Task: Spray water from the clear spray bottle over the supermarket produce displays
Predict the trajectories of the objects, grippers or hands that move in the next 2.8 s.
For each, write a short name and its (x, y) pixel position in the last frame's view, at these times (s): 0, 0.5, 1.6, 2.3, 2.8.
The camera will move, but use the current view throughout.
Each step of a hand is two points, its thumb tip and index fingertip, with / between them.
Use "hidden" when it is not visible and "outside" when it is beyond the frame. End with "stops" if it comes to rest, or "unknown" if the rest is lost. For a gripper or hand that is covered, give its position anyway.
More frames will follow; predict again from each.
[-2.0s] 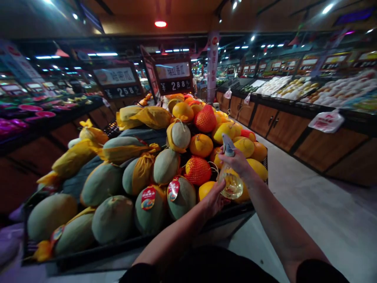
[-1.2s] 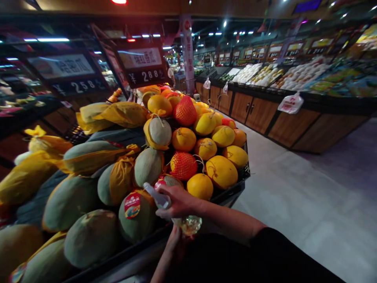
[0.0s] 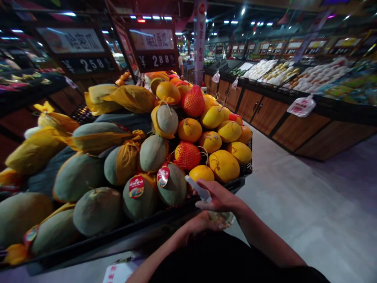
clear spray bottle: (213, 208) (188, 219) (248, 211) (169, 204) (173, 213)
left hand: (225, 230)/(228, 219) (204, 233)/(207, 220) (236, 217)/(237, 215) (171, 219)/(172, 203) unknown
right hand: (198, 206)/(196, 195) (171, 233)/(163, 214) (242, 190)/(246, 185) (146, 208)/(143, 195) (154, 218)/(151, 203)

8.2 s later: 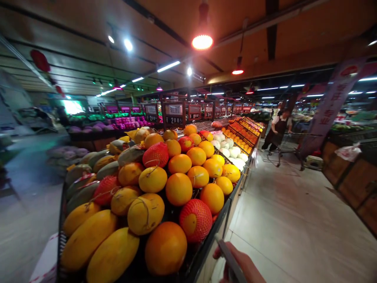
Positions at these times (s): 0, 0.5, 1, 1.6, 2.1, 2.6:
clear spray bottle: (233, 267) (185, 247) (224, 203) (236, 228) (207, 268) (249, 236)
right hand: (216, 281)/(210, 259) (171, 262)/(168, 239) (214, 190)/(214, 182) (222, 213)/(214, 195) outside/(183, 268) (236, 220)/(232, 210)

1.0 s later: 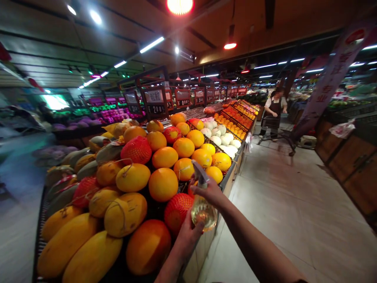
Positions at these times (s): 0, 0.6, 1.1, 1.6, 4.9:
clear spray bottle: (203, 200) (216, 225) (181, 272) (230, 230) (232, 141)
left hand: (203, 219)/(201, 206) (225, 248)/(216, 234) unknown
right hand: (189, 189)/(191, 179) (199, 211)/(194, 191) outside/(153, 276) (216, 216)/(213, 205) (230, 144)/(222, 140)

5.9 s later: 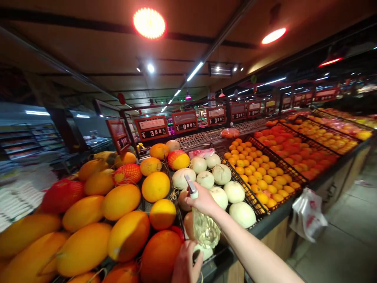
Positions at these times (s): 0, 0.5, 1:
clear spray bottle: (202, 218) (210, 225) (233, 229)
right hand: (187, 202)/(188, 194) (194, 207)/(196, 197) (217, 211)/(219, 204)

